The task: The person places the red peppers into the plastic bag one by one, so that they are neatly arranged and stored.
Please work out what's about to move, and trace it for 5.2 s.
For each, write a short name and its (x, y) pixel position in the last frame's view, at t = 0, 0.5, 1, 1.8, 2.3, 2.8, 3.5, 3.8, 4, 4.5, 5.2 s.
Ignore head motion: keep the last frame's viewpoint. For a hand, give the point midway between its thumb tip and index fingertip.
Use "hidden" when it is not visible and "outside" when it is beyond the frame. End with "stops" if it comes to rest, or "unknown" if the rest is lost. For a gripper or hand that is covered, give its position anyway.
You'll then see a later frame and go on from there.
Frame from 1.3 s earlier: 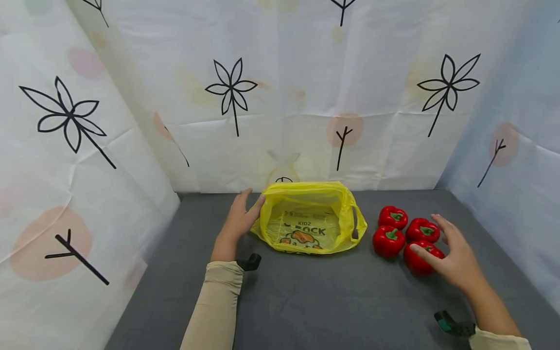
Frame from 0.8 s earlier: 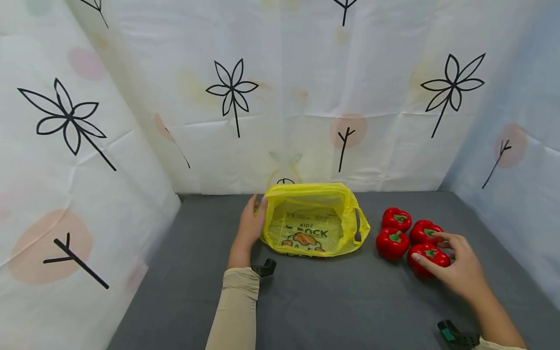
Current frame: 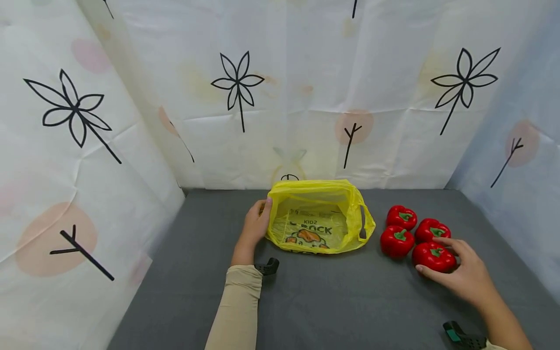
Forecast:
red bell pepper: (433, 258) (430, 250) (354, 231) (304, 218) (303, 217) (300, 209) stops
right hand: (426, 254) (420, 245) (348, 229) (297, 215) (303, 219) (300, 210) (308, 212) (326, 224) (348, 230) (393, 235) (397, 241)

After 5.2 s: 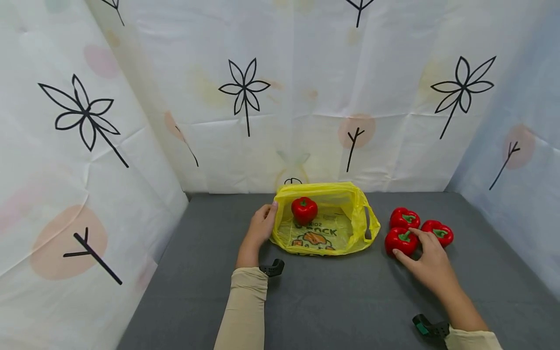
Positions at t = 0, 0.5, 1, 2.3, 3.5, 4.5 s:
red bell pepper: (401, 242) (400, 243) (389, 231) (329, 222) (328, 209) (330, 210)
right hand: (402, 242) (402, 244) (391, 232) (330, 220) (331, 206) (409, 203)

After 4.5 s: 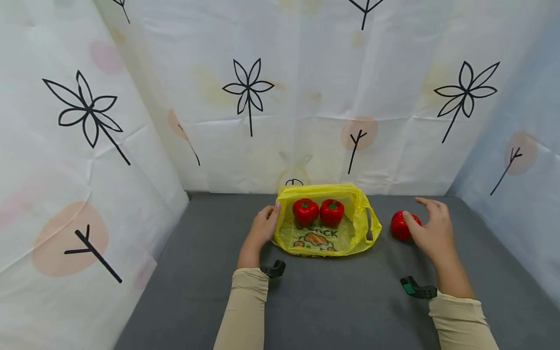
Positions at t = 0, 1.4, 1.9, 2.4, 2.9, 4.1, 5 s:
red bell pepper: hidden (436, 238) (436, 237) (440, 225) (431, 219) (328, 228) (308, 234)
right hand: (411, 206) (435, 232) (436, 232) (444, 219) (432, 215) (326, 233) (303, 235)

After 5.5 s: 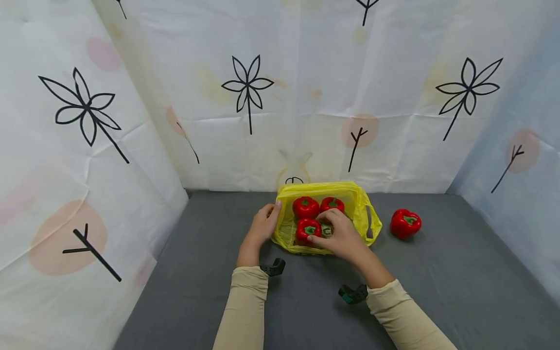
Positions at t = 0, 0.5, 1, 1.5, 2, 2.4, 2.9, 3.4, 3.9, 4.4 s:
red bell pepper: (405, 224) (405, 224) (405, 224) (406, 223) (406, 223) (406, 223) (407, 221) (407, 207) (371, 210) (347, 223)
right hand: (312, 231) (353, 214) (395, 211) (409, 223) (409, 225) (407, 223) (408, 220) (409, 205) (374, 208) (346, 222)

